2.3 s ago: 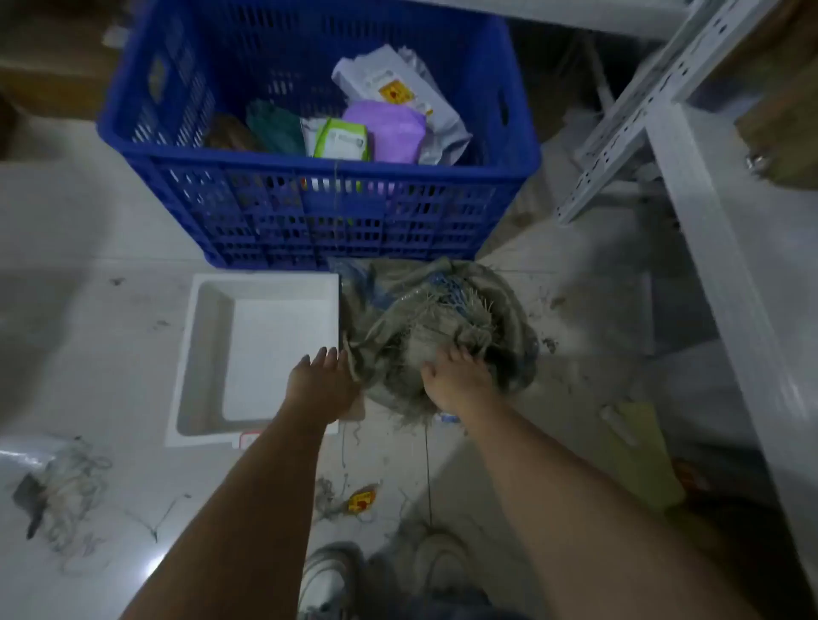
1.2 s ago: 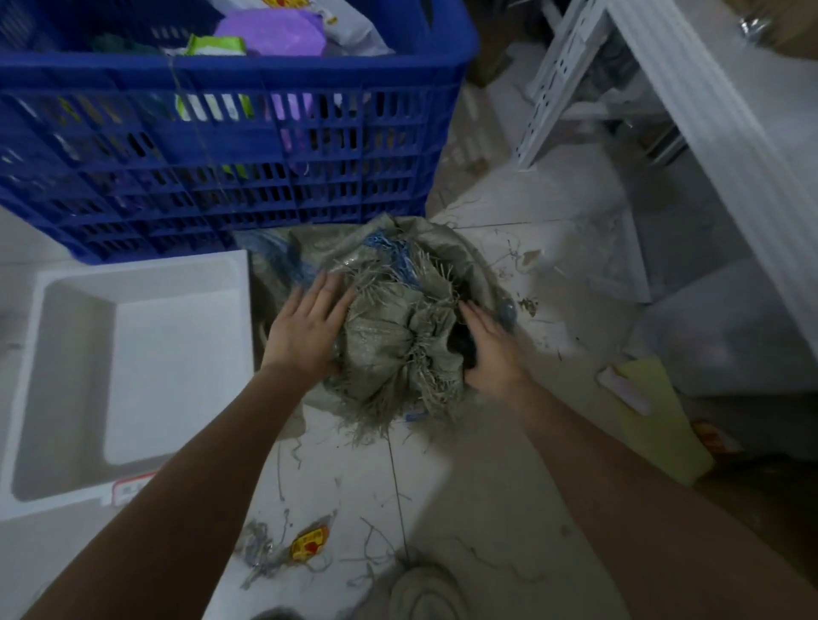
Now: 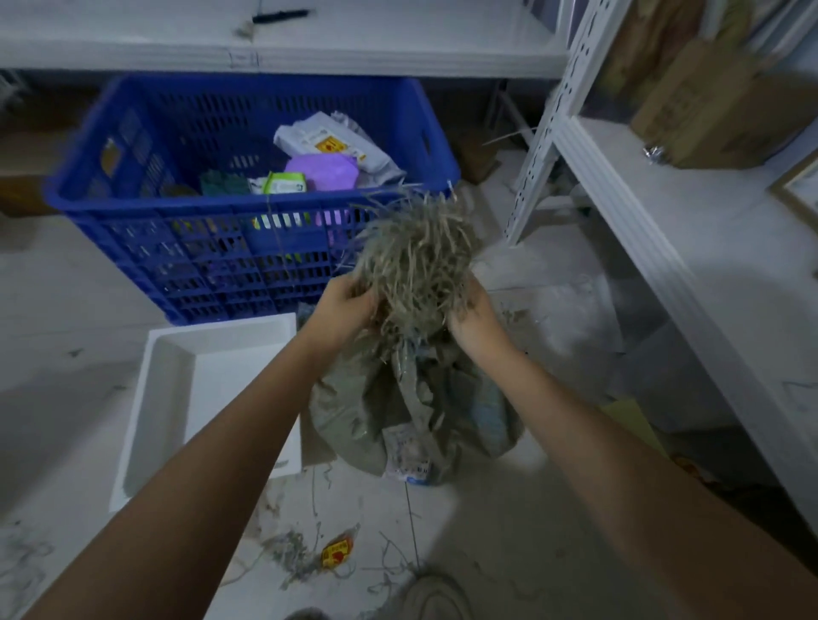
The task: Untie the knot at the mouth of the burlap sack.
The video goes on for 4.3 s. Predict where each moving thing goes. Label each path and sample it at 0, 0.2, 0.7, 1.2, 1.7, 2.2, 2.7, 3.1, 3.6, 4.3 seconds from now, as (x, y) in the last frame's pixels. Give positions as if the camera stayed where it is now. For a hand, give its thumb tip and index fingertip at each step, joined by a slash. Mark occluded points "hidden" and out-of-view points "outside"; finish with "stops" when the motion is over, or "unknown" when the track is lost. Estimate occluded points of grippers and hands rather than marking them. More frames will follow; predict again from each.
gray-green woven sack: (414, 364) (416, 372) (428, 405) (421, 415) (424, 413) (429, 421) (425, 415) (425, 415) (429, 398) (428, 436)
thin white rope tie: hidden hidden (431, 330) (429, 319) hidden hidden hidden hidden (493, 313) (465, 330)
left hand: (386, 281)/(393, 298) (386, 258)/(399, 282) (436, 296)/(414, 276) (407, 290)/(387, 291) (398, 288)/(414, 308) (441, 316)/(403, 270) (396, 302)/(385, 288) (437, 273)/(419, 252) (443, 273)/(414, 272) (446, 336)/(436, 328)
right hand: (449, 296)/(454, 267) (452, 266)/(450, 256) (454, 269)/(427, 275) (408, 340)/(427, 309) (451, 314)/(460, 331) (454, 315)/(444, 309) (415, 316)/(454, 287) (423, 341)/(442, 292) (476, 320)/(471, 288) (455, 332)/(454, 331)

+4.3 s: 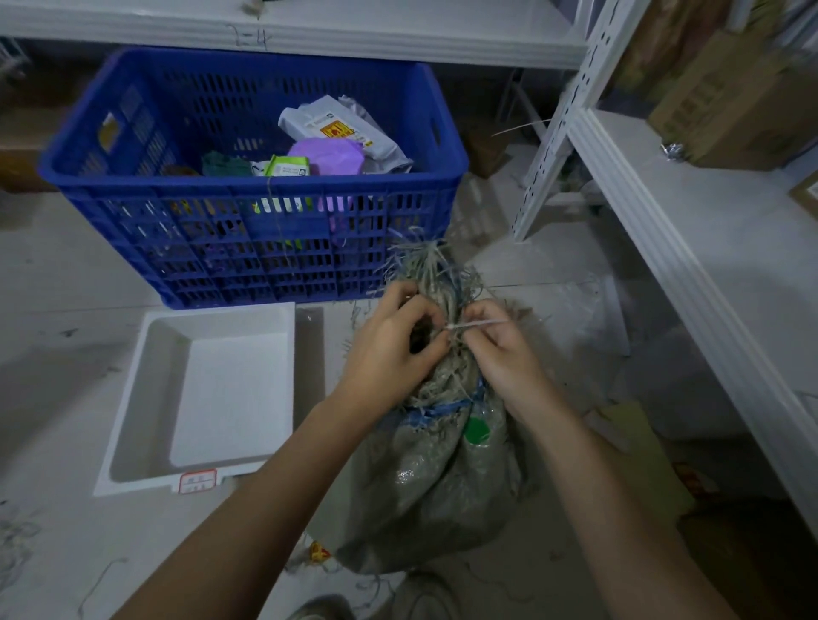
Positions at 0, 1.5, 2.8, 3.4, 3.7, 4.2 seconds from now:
gray-green woven sack: (424, 435) (421, 435) (425, 435) (416, 443) (405, 448) (401, 430)
thin white rope tie: (468, 325) (440, 324) (369, 300) (398, 308) (361, 301) (374, 258)
left hand: (447, 330)/(437, 321) (433, 330)/(422, 329) (399, 312)/(406, 307) (409, 313)/(408, 321) (376, 312)/(377, 318) (382, 271)/(385, 273)
right hand: (458, 326)/(456, 325) (449, 319)/(455, 323) (469, 326)/(462, 328) (419, 326)/(492, 273) (419, 342)/(412, 332) (408, 303)/(414, 304)

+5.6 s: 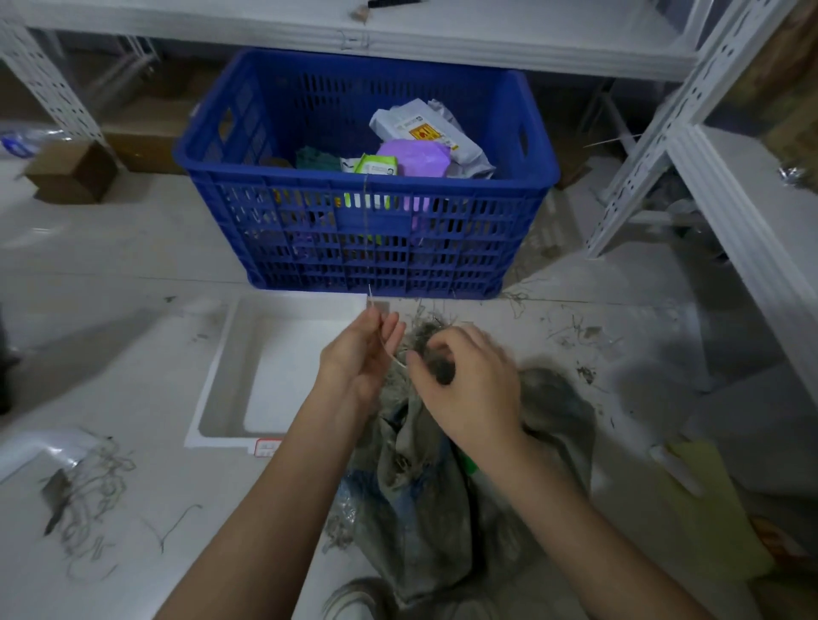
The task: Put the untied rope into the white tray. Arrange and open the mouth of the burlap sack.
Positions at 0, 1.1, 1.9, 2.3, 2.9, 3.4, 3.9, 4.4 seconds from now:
gray-green woven sack: (435, 473) (445, 421) (445, 421) (445, 421) (443, 456) (446, 469) (464, 476) (523, 390)
thin white rope tie: (381, 332) (276, 354) (341, 383) (341, 381) (339, 376) (339, 376) hidden hidden
left hand: (379, 311)/(389, 308) (281, 356)/(282, 348) (283, 418)/(280, 415) (274, 392)/(271, 395) (409, 327)/(409, 348) (408, 329)/(414, 369) (438, 377)/(439, 388) (427, 225)/(426, 231)
right hand: (409, 351)/(428, 351) (301, 355)/(302, 353) (319, 410)/(319, 407) (321, 379)/(316, 377) (460, 337)/(460, 351) (437, 342)/(435, 355) (454, 370)/(479, 365) (633, 214)/(648, 210)

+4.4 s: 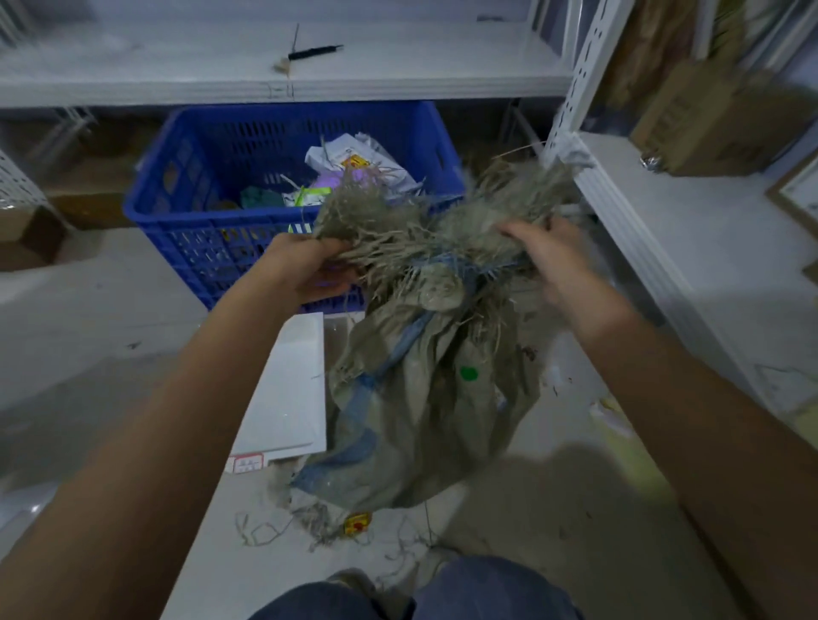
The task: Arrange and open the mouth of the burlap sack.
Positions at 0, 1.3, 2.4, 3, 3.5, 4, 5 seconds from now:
gray-green woven sack: (428, 358) (408, 403) (413, 429) (412, 405) (407, 411) (402, 416) (419, 413)
left hand: (344, 243)/(342, 248) (310, 326)/(300, 337) (376, 339)/(374, 332) (328, 324)/(330, 326) unknown
right hand: (495, 214)/(512, 209) (484, 352)/(471, 357) (413, 443)/(469, 451) (522, 351)/(513, 343) unknown

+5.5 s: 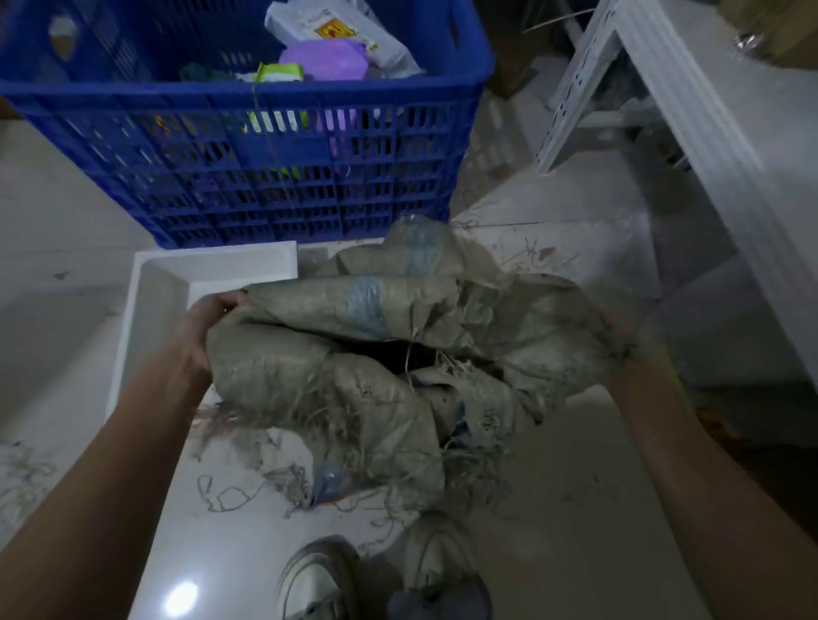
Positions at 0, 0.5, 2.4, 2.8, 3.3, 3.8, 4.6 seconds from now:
gray-green woven sack: (411, 375) (407, 375) (415, 373) (415, 370) (419, 363) (433, 320) (423, 320)

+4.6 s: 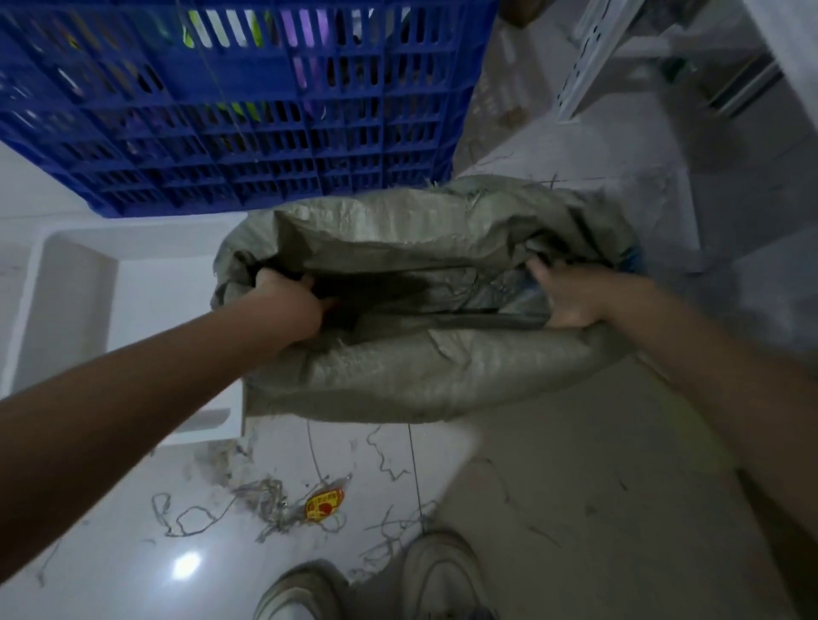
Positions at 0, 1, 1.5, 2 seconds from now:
gray-green woven sack: (422, 304) (419, 324) (416, 326) (408, 319)
left hand: (322, 325)/(329, 289) (305, 271)/(361, 225) (393, 374)/(395, 287) (382, 348)/(384, 297)
right hand: (526, 341)/(520, 253) (445, 429)/(440, 422) (439, 349)/(439, 279) (439, 329)/(437, 278)

